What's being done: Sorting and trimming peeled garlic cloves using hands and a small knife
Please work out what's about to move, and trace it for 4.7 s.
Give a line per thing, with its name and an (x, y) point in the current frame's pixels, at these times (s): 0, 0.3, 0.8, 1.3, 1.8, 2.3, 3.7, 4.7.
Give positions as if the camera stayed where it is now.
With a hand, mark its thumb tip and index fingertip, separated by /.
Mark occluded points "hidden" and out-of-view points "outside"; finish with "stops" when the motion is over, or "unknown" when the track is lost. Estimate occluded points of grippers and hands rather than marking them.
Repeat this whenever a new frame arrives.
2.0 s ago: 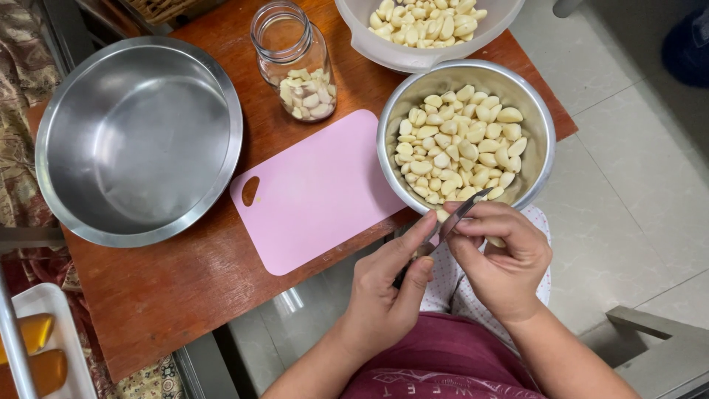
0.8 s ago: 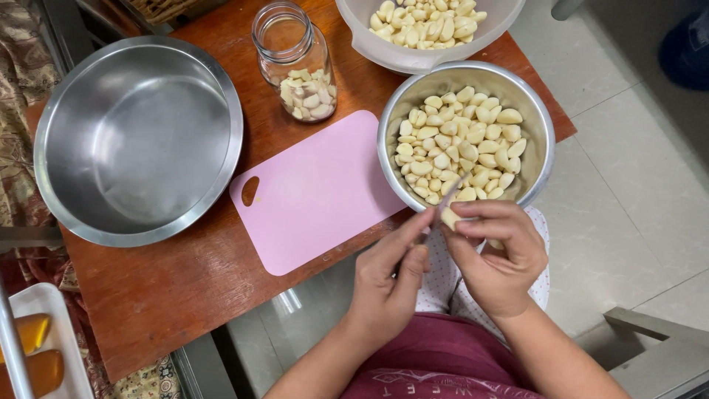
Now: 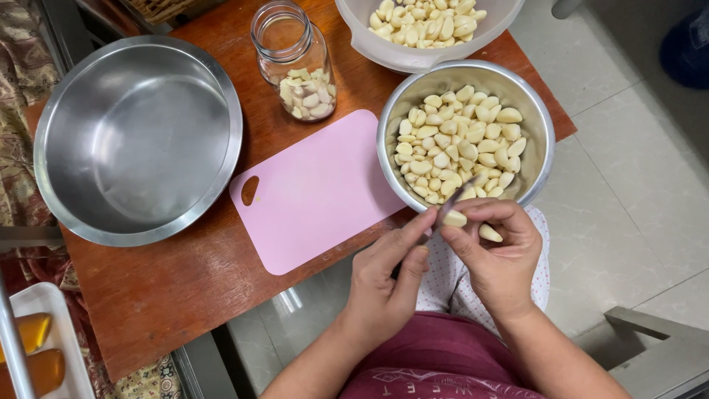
small knife with green handle: (432, 227) (436, 234) (436, 240) (423, 230) (432, 239) (436, 239) (382, 221) (384, 220)
peeled garlic clove: (454, 218) (463, 217) (460, 221) (453, 215) (453, 219) (448, 216) (422, 232) (434, 225)
peeled garlic clove: (490, 233) (491, 232) (491, 235) (485, 235) (485, 237) (484, 237) (465, 249) hidden
left hand: (423, 251)/(429, 214) (430, 256)/(431, 212) (434, 259)/(440, 215) (419, 252)/(426, 212) (426, 260)/(437, 214) (428, 262)/(435, 215) (422, 233)/(411, 224) (416, 236)/(417, 234)
right hand: (446, 229)/(469, 219) (454, 227)/(473, 208) (449, 232)/(470, 226) (451, 229)/(459, 203) (449, 231)/(455, 210) (462, 229)/(445, 203) (418, 241)/(419, 218) (442, 230)/(422, 217)

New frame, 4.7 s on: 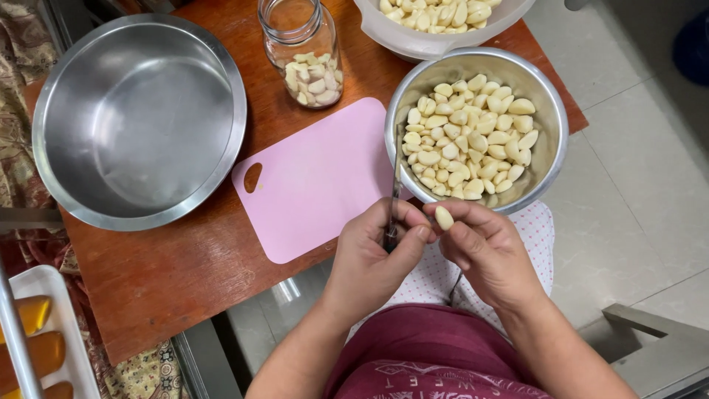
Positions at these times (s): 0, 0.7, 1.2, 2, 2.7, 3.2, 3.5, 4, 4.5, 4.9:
small knife with green handle: (393, 211) (386, 220) (358, 206) (374, 191) (376, 188) (374, 216) (369, 211) (354, 203) (358, 221) (353, 206)
peeled garlic clove: (443, 217) (437, 211) (433, 215) (416, 233) (413, 239) (422, 219) (414, 213) (408, 209) (409, 211) (404, 208)
peeled garlic clove: hidden hidden (451, 241) hidden hidden (443, 247) (436, 240) hidden hidden hidden
left hand: (426, 228)/(428, 226) (419, 208)/(418, 215) (392, 204)/(390, 204) (401, 187)/(400, 176) (398, 178)/(399, 169) (414, 210)/(400, 190) (399, 189)/(403, 198) (382, 200)/(384, 187) (394, 205)/(387, 194) (379, 200)/(379, 182)
right hand: (452, 223)/(431, 209) (446, 216)/(422, 202) (445, 221)/(417, 207) (425, 236)/(398, 247) (422, 243)/(400, 245) (439, 221)/(406, 225) (431, 215)/(401, 215) (421, 214)/(394, 200) (429, 196)/(395, 198) (429, 192)/(404, 172)

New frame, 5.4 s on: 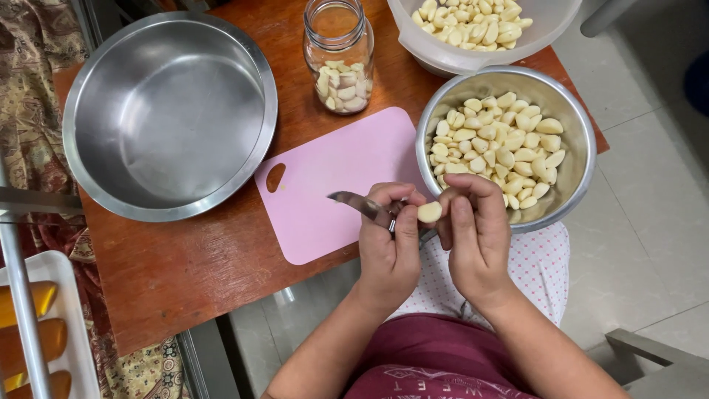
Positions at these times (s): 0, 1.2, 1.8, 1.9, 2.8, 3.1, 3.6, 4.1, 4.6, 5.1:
small knife with green handle: (378, 214) (396, 241) (395, 277) (404, 291) (396, 233) (399, 232) (398, 233) (400, 225) (286, 192) (274, 196)
peeled garlic clove: (429, 212) (385, 196) (406, 206) (410, 204) (419, 211) (421, 211) (421, 214) (418, 220) (398, 125) hidden
peeled garlic clove: hidden hidden (444, 208) (447, 209) (462, 226) (464, 226) (464, 228) (459, 229) hidden hidden
left hand: (407, 204)/(408, 190) (373, 182)/(377, 164) (396, 212)/(406, 194) (402, 224)/(413, 218) (401, 246)/(403, 207) (402, 245)/(406, 210) (400, 246)/(409, 217) (397, 241)/(403, 219) (284, 201)/(289, 188) (275, 209)/(263, 193)
right hand: (464, 202)/(448, 181) (413, 175)/(389, 167) (404, 204)/(396, 192) (411, 206)/(403, 198) (425, 218)/(414, 198) (427, 220)/(415, 199) (425, 221)/(415, 200) (418, 221)/(407, 204) (399, 136)/(393, 112) (333, 25)/(311, 21)

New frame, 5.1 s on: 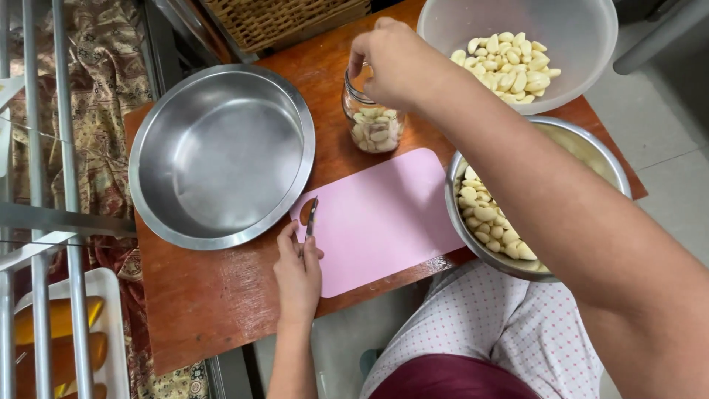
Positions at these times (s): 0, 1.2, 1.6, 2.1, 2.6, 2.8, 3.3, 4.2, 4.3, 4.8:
small knife with green handle: (309, 229) (310, 219) (309, 231) (316, 225) (308, 247) stops
peeled garlic clove: hidden hidden hidden (522, 250) (539, 243) (532, 245) (526, 239) (534, 237) (527, 235) (441, 269)
left hand: (309, 241)/(299, 226) (319, 230)/(322, 221) (334, 238)/(329, 245) (349, 232)/(350, 223) (379, 240)/(379, 230) (464, 256)/(459, 251) (523, 248)/(520, 229) (538, 245)/(534, 227) (526, 240)/(523, 226) (338, 235)/(347, 223)
right hand: (372, 78)/(352, 75) (548, 209)/(537, 190) (541, 215)/(529, 201) (528, 250)/(535, 246) (551, 247)/(534, 241) (549, 248)/(528, 246) (547, 260)/(530, 223) (535, 241)/(531, 225) (528, 249)/(527, 222) (446, 277)/(440, 254)

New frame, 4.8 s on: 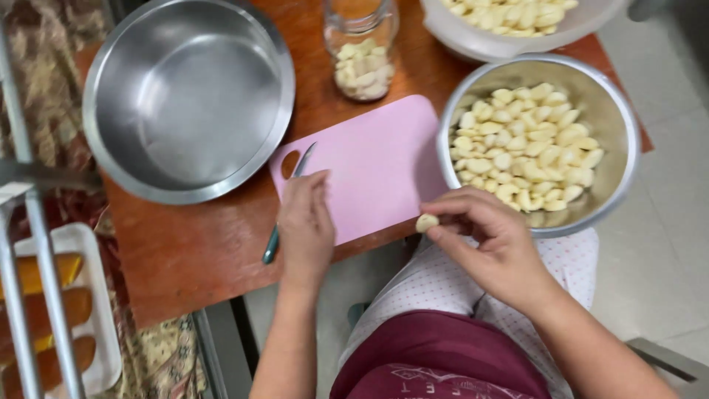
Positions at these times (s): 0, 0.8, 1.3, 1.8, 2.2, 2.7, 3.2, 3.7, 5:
small knife with green handle: (286, 202) (351, 232) (349, 232) (352, 226) (324, 230) (315, 246) (301, 203) (317, 187) (324, 190)
peeled garlic clove: (427, 223) (369, 197) (368, 195) (369, 195) (381, 194) (381, 207) (562, 159) hidden (579, 202)
left hand: (318, 185)/(327, 173) (343, 277)/(344, 235) (339, 277)/(344, 235) (339, 275)/(347, 232) (311, 273)/(321, 236) (304, 271)/(312, 239) (299, 239)/(298, 209) (311, 212)/(317, 191) (512, 183)/(524, 168)
right hand: (431, 231)/(426, 207) (372, 199)/(367, 191) (372, 199)/(366, 189) (373, 199)/(367, 191) (378, 203)/(384, 189) (379, 217)/(387, 202) (535, 163)/(525, 160) (508, 200)/(519, 186) (519, 198)/(530, 174)

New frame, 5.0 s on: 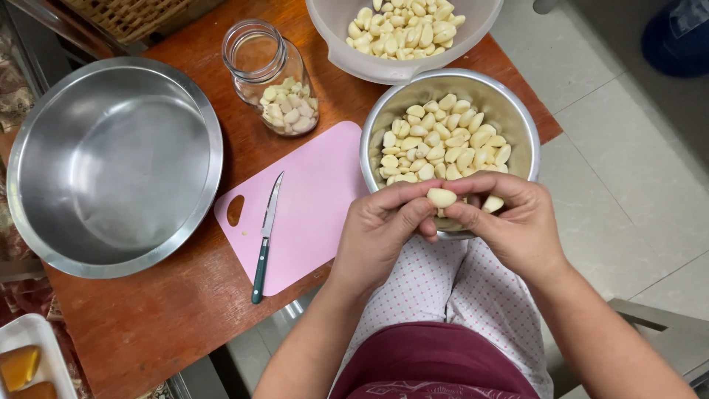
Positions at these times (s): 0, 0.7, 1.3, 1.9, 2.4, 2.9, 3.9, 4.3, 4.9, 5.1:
peeled garlic clove: (493, 204) (491, 215) (493, 224) (505, 190) (507, 139) (502, 137) (409, 168) (442, 168) (458, 168) (455, 175)
peeled garlic clove: (441, 197) (447, 197) (444, 213) (446, 168) hidden hidden hidden hidden hidden hidden
left hand: (429, 199)/(438, 182) (447, 197)/(439, 175) (407, 179)/(406, 215) (445, 176)/(451, 153) (385, 163)/(404, 156) (406, 124)/(420, 112) (229, 32)/outside (288, 31)/(299, 20) (440, 172)/(450, 147) (457, 180)/(452, 160)
right hand: (441, 210)/(446, 186) (441, 210)/(447, 191) (444, 219)/(453, 197) (442, 185)/(448, 169) (506, 140)/(480, 126) (502, 122)/(495, 117) (415, 177)/(401, 153) (456, 177)/(436, 149) (469, 178)/(457, 153) (462, 188)/(459, 162)

